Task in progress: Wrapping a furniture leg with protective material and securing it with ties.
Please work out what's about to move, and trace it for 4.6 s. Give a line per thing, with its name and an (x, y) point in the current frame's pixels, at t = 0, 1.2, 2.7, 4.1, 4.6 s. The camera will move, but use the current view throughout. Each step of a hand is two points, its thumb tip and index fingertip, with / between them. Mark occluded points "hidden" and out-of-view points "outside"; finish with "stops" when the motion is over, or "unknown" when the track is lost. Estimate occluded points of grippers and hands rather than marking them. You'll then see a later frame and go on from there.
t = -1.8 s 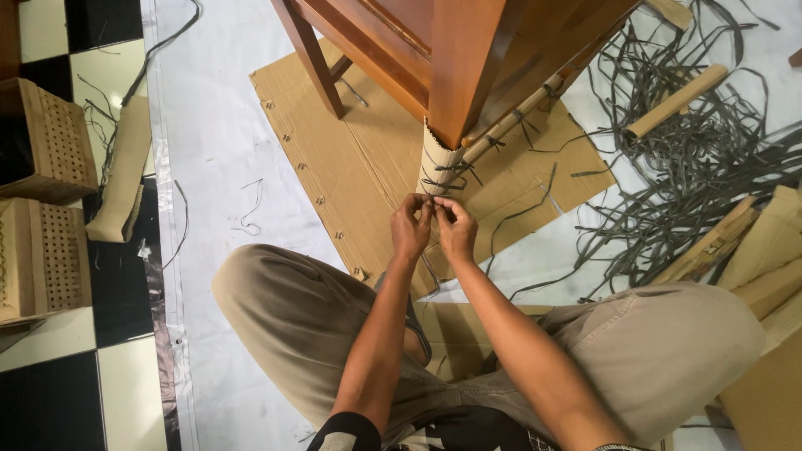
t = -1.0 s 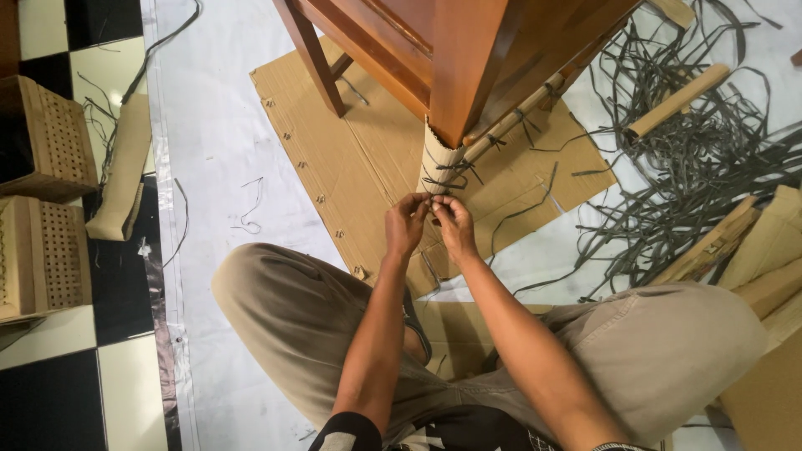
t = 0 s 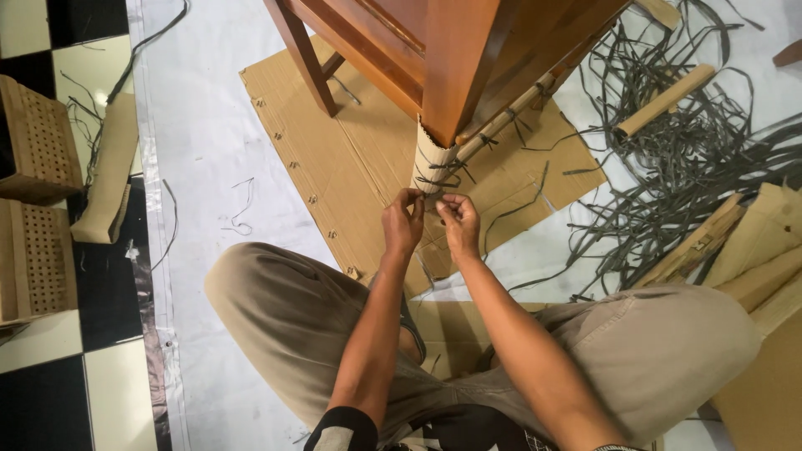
black tie strip: (514, 210) (514, 207) (480, 209) (442, 203) (435, 210)
left hand: (420, 200)/(422, 196) (421, 204)/(420, 198) (451, 236)/(450, 230) (416, 188)/(414, 192) (415, 207)/(410, 206)
right hand: (438, 203)/(444, 196) (474, 233)/(477, 229) (481, 214)/(481, 210) (454, 202)/(451, 194) (442, 222)/(444, 216)

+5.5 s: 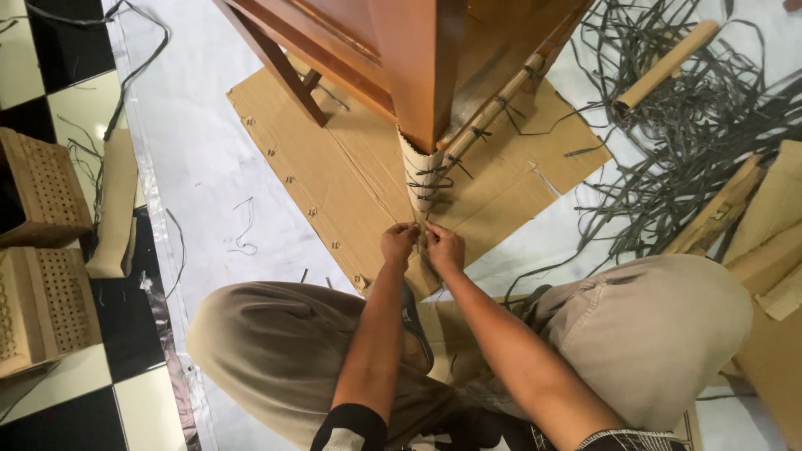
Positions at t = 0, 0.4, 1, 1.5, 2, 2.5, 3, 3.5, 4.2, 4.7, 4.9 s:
left hand: (418, 226)/(414, 225) (424, 225)/(421, 226) (422, 226)/(420, 224) (418, 230)/(417, 223) (407, 218)/(408, 215) (411, 217)/(406, 213) (406, 205)/(410, 210) (412, 208)/(416, 211) (415, 216)/(417, 208) (416, 222)/(416, 216) (415, 223)/(415, 220)
right hand: (428, 234)/(425, 222) (421, 243)/(420, 234) (421, 223)/(421, 218) (418, 220)/(419, 215) (420, 223)/(413, 211) (425, 229)/(411, 214) (422, 220)/(420, 216) (421, 218)/(425, 217) (424, 221)/(420, 215) stops

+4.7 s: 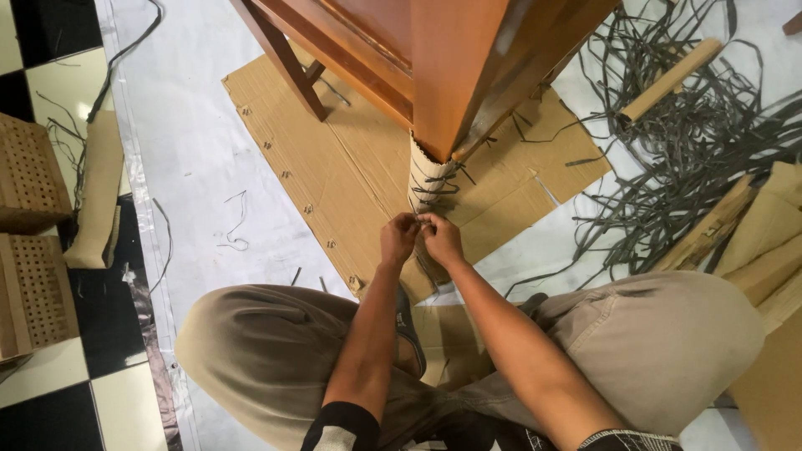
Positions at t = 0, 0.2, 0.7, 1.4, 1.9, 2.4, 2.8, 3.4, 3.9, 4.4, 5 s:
left hand: (417, 227)/(417, 220) (416, 227)/(415, 224) (417, 227)/(413, 216) (416, 227)/(413, 224) (415, 228)/(414, 228) (400, 213)/(400, 213) (400, 209)/(403, 212) (402, 209)/(404, 212) (426, 219)/(425, 223) (427, 231)/(425, 223) (417, 229)/(414, 218)
right hand: (424, 228)/(417, 220) (424, 229)/(418, 221) (424, 229)/(417, 220) (424, 228)/(417, 218) (425, 229)/(419, 220) (436, 218)/(433, 214) (436, 221)/(434, 216) (437, 221)/(435, 218) (423, 235)/(421, 232) (422, 220)/(428, 218) (430, 224)/(421, 218)

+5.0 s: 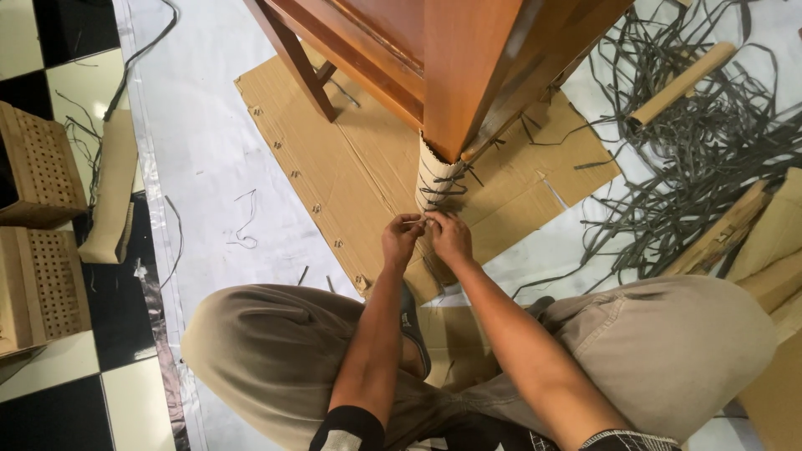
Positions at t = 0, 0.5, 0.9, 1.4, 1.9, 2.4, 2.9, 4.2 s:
left hand: (422, 228)/(419, 217) (416, 214)/(420, 215) (424, 212)/(423, 216) (421, 213)/(421, 218) (420, 213)/(419, 215) (424, 222)/(423, 215) (417, 219)/(416, 217) (416, 209)/(418, 216)
right hand: (434, 223)/(426, 216) (431, 220)/(427, 216) (431, 221)/(428, 217) (429, 217)/(428, 214) (430, 220)/(421, 213) (434, 222)/(427, 215) (436, 213)/(447, 208) (462, 219)/(459, 216)

